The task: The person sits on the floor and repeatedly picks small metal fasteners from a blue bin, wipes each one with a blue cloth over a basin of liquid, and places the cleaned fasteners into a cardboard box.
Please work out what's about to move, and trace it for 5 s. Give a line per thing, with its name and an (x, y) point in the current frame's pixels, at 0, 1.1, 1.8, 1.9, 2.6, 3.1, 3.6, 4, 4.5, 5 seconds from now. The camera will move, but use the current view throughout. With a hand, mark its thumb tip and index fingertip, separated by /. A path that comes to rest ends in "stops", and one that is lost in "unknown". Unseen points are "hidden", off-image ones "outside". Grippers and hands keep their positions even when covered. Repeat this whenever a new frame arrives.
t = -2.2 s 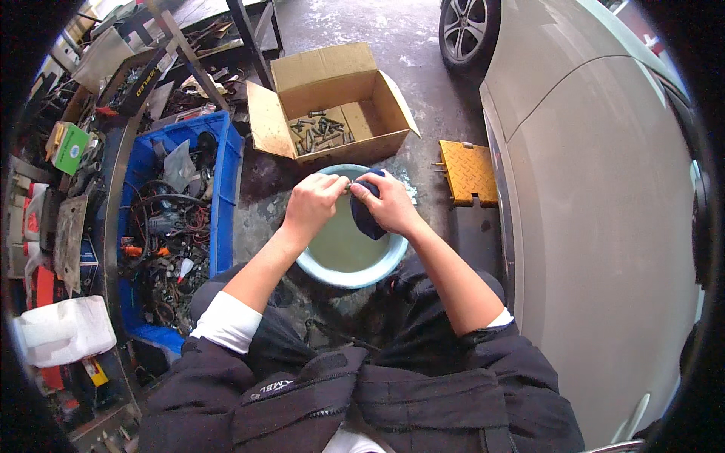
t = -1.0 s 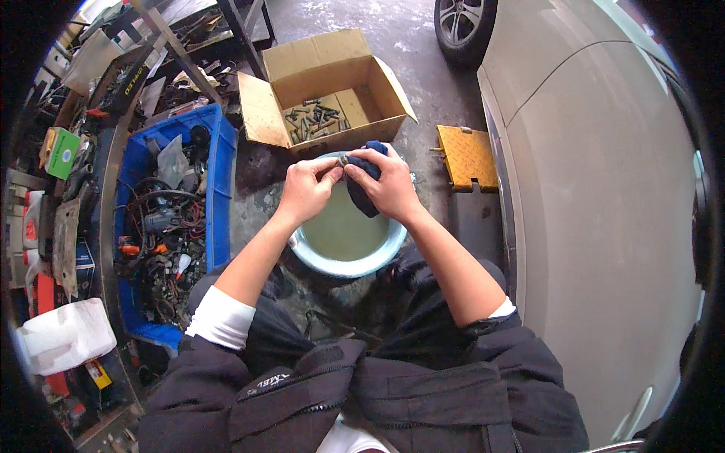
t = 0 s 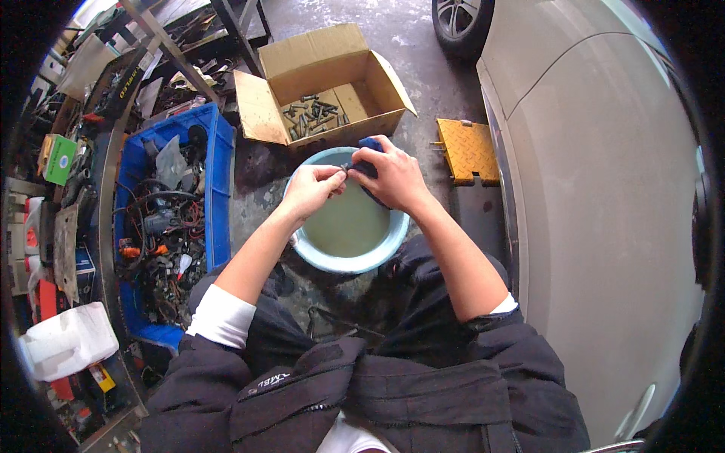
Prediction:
dark blue cloth: (367, 164) (362, 172) (312, 213) (308, 212) (294, 230) (296, 232) (296, 232) (295, 233) (295, 224) (313, 185)
small metal bolt: (346, 169) (317, 129) hidden hidden hidden hidden hidden hidden hidden hidden
dark metal bolt: hidden hidden hidden hidden hidden hidden hidden hidden (181, 286) (264, 122)
left hand: (344, 173)/(349, 176) (303, 130)/(283, 110) (191, 298)/(187, 294) (198, 296)/(191, 291) (192, 307)/(184, 303) (201, 305)/(196, 297) (200, 300)/(200, 295) (202, 298)/(199, 296) (187, 280)/(185, 278) (265, 132)/(261, 125)
right hand: (353, 173)/(359, 162) (342, 174)/(349, 162) (298, 221)/(298, 203) (295, 222)/(294, 205) (299, 239)/(271, 212) (298, 242)/(274, 219) (298, 243)/(276, 220) (297, 243)/(274, 221) (297, 235)/(273, 208) (306, 199)/(311, 154)

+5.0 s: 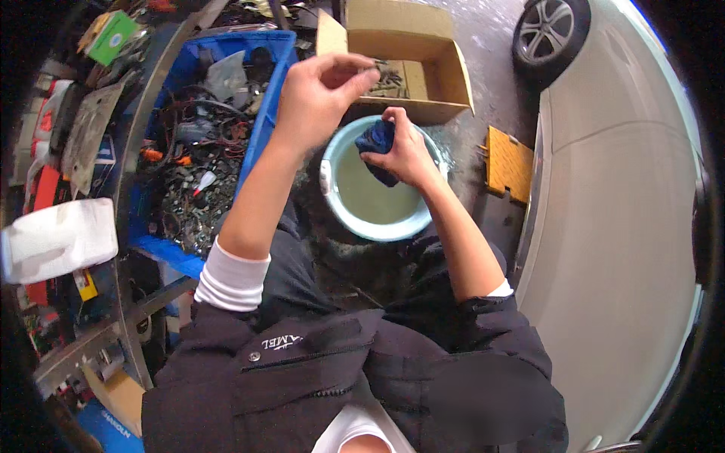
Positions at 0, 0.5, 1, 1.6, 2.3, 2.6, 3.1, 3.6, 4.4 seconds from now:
dark blue cloth: (377, 145) (437, 141) (437, 124) (434, 129) (435, 129) (432, 130) (435, 130) (423, 132) (432, 129)
dark metal bolt: (372, 70) (387, 107) (413, 101) (410, 114) (410, 118) (407, 122) (411, 136) (397, 129) (407, 130)
left hand: (370, 79)/(365, 71) (390, 113)/(390, 105) (408, 98)/(410, 90) (401, 120)/(426, 97) (408, 141)/(425, 104) (407, 140)/(419, 106) (404, 150)/(416, 115) (398, 147)/(407, 116) (406, 148)/(413, 110)
right hand: (366, 155)/(386, 116) (430, 142)/(454, 111) (420, 137)/(446, 96) (418, 130)/(442, 99) (428, 133)/(434, 117) (420, 137)/(426, 118) (424, 133)/(427, 118) (412, 140)/(415, 124) (419, 137)/(421, 121)

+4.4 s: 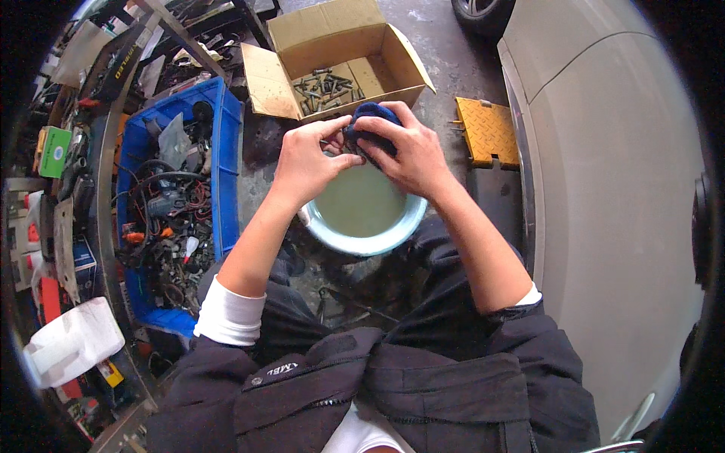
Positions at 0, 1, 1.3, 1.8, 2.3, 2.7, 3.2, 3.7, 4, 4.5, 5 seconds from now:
dark blue cloth: (374, 128) (376, 134) (380, 136) (374, 133) (379, 133) (380, 137) (382, 137) (377, 144) (379, 140) (390, 134) (387, 129)
left hand: (356, 158)/(350, 114) (358, 154)/(357, 108) (361, 152)/(352, 109) (353, 155)/(350, 119) (349, 151)/(343, 112) (356, 158)/(355, 116) (360, 158)/(358, 112) (362, 150)/(351, 103) (356, 151)/(350, 105) (353, 151)/(359, 105) (350, 147)/(357, 129)
right hand: (363, 143)/(360, 124) (365, 141)/(365, 121) (368, 140)/(367, 120) (363, 147)/(360, 128) (366, 146)/(362, 127) (366, 144)/(369, 126) (369, 144)/(372, 126) (365, 149)/(366, 131) (370, 147)/(368, 129) (377, 141)/(379, 119) (366, 149)/(374, 118)

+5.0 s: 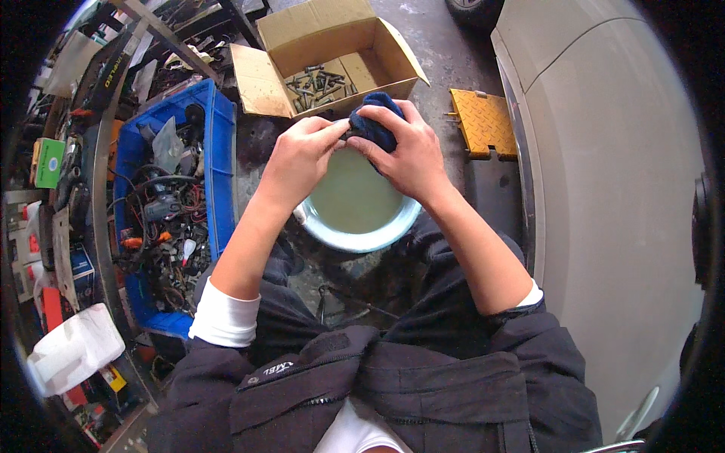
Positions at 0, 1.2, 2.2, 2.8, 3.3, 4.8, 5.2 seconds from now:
dark blue cloth: (375, 122) (370, 117) (371, 128) (371, 138) (373, 134) (381, 133) (381, 136)
dark metal bolt: (347, 134) (338, 124) (342, 137) (344, 134) (347, 133) (349, 121) (351, 119)
left hand: (338, 143)/(345, 124) (330, 116)/(329, 118) (336, 145)/(346, 113) (336, 139)/(347, 116) (341, 139)/(338, 131) (345, 124)/(347, 121) (350, 129)/(348, 112)
right hand: (354, 144)/(362, 113) (356, 139)/(361, 114) (354, 140)/(359, 116) (348, 158)/(353, 114) (352, 150)/(357, 122) (356, 138)/(365, 120) (356, 135)/(370, 123)

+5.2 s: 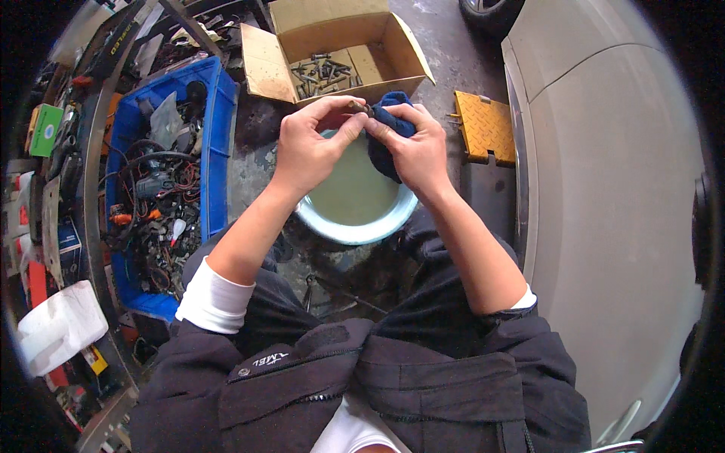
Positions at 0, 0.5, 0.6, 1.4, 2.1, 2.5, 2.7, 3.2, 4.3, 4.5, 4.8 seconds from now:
dark blue cloth: (390, 129) (390, 125) (390, 125) (385, 122) (381, 131) (384, 133) (384, 132) (387, 132) (390, 129) (392, 146) (388, 136)
dark metal bolt: (361, 109) (359, 112) (359, 111) (356, 117) (361, 125) (365, 126) (366, 124) (359, 122) (367, 117) (371, 126) (366, 123)
left hand: (360, 118)/(360, 101) (356, 123)/(353, 109) (357, 122)/(353, 109) (351, 127)/(351, 113) (354, 135)/(356, 122) (358, 132)/(361, 120) (362, 134)/(365, 120) (364, 134)/(365, 105) (358, 132)/(362, 120) (357, 137)/(367, 127) (360, 133)/(362, 120)
right hand: (365, 125)/(379, 115) (365, 125)/(375, 107) (364, 126)/(376, 107) (371, 121)/(376, 105) (365, 131)/(372, 121) (371, 125)/(375, 120) (373, 125)/(377, 118) (373, 124)/(375, 116) (373, 126)/(381, 114) (375, 130)/(374, 132) (373, 128)/(376, 120)

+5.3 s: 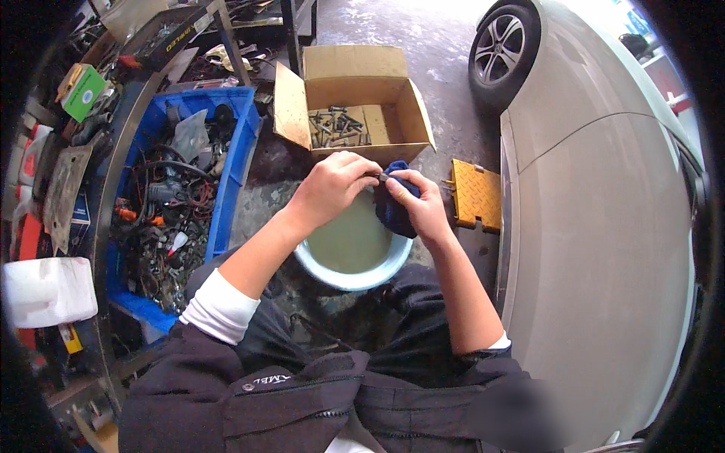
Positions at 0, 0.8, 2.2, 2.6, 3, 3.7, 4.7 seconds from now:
dark blue cloth: (397, 198) (390, 196) (390, 192) (389, 193) (376, 196) (360, 191) (333, 218)
dark metal bolt: (381, 178) (376, 177) (365, 159) hidden hidden hidden hidden
left hand: (370, 180)/(376, 169) (368, 176)/(369, 161) (362, 170)/(366, 155) (267, 46)/(265, 6) (48, 289)/(19, 213) (63, 306)/(60, 256) (199, 275)/(195, 266)
right hand: (387, 184)/(387, 178) (379, 190)/(384, 178) (372, 185)/(383, 179) (368, 190)/(381, 180) (358, 193)/(370, 182) (344, 191)/(354, 178) (319, 222)/(325, 208)

